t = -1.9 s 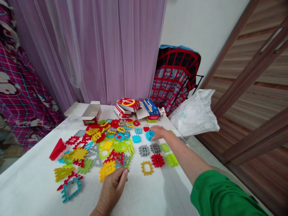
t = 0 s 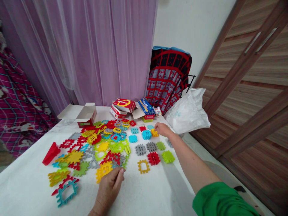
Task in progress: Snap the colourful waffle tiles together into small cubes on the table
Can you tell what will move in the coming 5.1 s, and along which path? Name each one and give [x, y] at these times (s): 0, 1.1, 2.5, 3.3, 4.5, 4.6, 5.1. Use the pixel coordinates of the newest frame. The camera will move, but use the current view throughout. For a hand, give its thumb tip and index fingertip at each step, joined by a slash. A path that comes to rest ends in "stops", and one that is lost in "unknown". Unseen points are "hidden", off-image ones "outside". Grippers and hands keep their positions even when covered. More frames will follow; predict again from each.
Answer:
left hand: [123, 171]/[124, 175] [123, 171]/[125, 174] [124, 172]/[124, 174] [124, 172]/[124, 176] [123, 170]/[123, 173] [123, 170]/[123, 173] [117, 173]/[117, 176]
right hand: [156, 130]/[154, 129] [148, 132]/[151, 129] [160, 125]/[158, 124] [158, 139]/[153, 131] [163, 121]/[160, 119] [165, 119]/[162, 118] [138, 176]/[133, 174]

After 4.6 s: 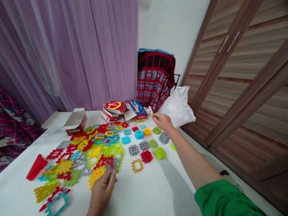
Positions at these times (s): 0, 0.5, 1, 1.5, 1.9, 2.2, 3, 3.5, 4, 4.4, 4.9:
teal square frame tile: [58, 203] [58, 203] [58, 203] [58, 203] [58, 203] [58, 203] [80, 172] [103, 163] [107, 160] [111, 161] [111, 161]
left hand: [116, 173]/[117, 176] [110, 177]/[111, 179] [108, 180]/[111, 183] [105, 180]/[111, 191] [106, 178]/[112, 187] [106, 180]/[111, 188] [85, 183]/[88, 172] [98, 159]/[100, 155] [101, 161]/[103, 155] [106, 162]/[106, 156] [106, 164]/[108, 156]
right hand: [154, 118]/[151, 117] [132, 176]/[127, 175] [129, 181]/[126, 181] [130, 180]/[127, 180] [128, 181]/[126, 181] [130, 180]/[127, 180] [129, 180]/[126, 181] [129, 176]/[124, 176] [112, 157]/[110, 155] [115, 155]/[113, 155] [112, 167]/[110, 156]

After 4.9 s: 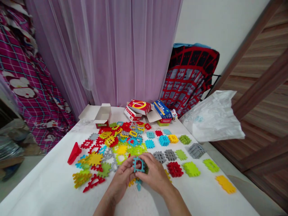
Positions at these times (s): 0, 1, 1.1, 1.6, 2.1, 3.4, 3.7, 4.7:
teal square frame tile: [139, 165] [151, 132] stops
left hand: [134, 167]/[135, 158] [124, 162]/[126, 154] [124, 162]/[126, 154] [125, 161]/[127, 153] stops
right hand: [139, 171]/[137, 158] [154, 138]/[151, 130] [153, 138]/[150, 129] stops

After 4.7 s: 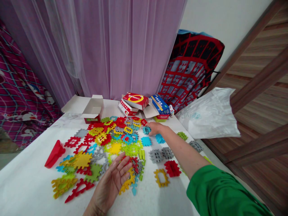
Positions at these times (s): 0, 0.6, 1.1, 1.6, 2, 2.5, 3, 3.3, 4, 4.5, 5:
left hand: [119, 162]/[123, 154] [119, 162]/[123, 152] [119, 162]/[122, 150] [119, 163]/[121, 150] [119, 163]/[121, 150] [119, 163]/[122, 151] [119, 163]/[121, 150] [119, 164]/[121, 150] [111, 168]/[115, 160] [103, 181]/[106, 168] [108, 183]/[111, 173]
right hand: [150, 135]/[145, 126] [150, 136]/[145, 127] [156, 124]/[151, 122] [152, 128]/[145, 127] [147, 130]/[141, 130] [147, 129]/[141, 129] [160, 127]/[154, 126] [166, 139]/[159, 137] [200, 146]/[190, 140] [210, 152]/[197, 144] [212, 160]/[197, 150]

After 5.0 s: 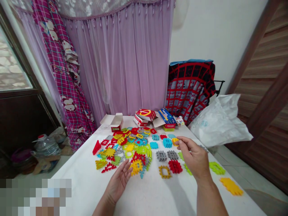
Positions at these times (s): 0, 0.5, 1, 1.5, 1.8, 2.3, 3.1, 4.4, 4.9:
light blue waffle tile: [140, 143] [140, 143] [140, 143] [140, 143] [139, 142] [132, 142] [149, 153] [150, 161] [173, 138]
left hand: [125, 165]/[127, 160] [125, 165]/[128, 160] [128, 163]/[129, 157] [138, 145]/[138, 143] [140, 145]/[139, 144] [134, 141]/[134, 145] [146, 153]/[145, 155] [146, 152]/[143, 160] [154, 170]/[156, 179]
right hand: [180, 141]/[177, 139] [193, 139]/[189, 135] [199, 138]/[193, 135] [198, 139]/[193, 136] [198, 139]/[193, 137] [182, 140]/[177, 138] [153, 150]/[150, 148] [151, 169]/[147, 154] [174, 143]/[172, 135]

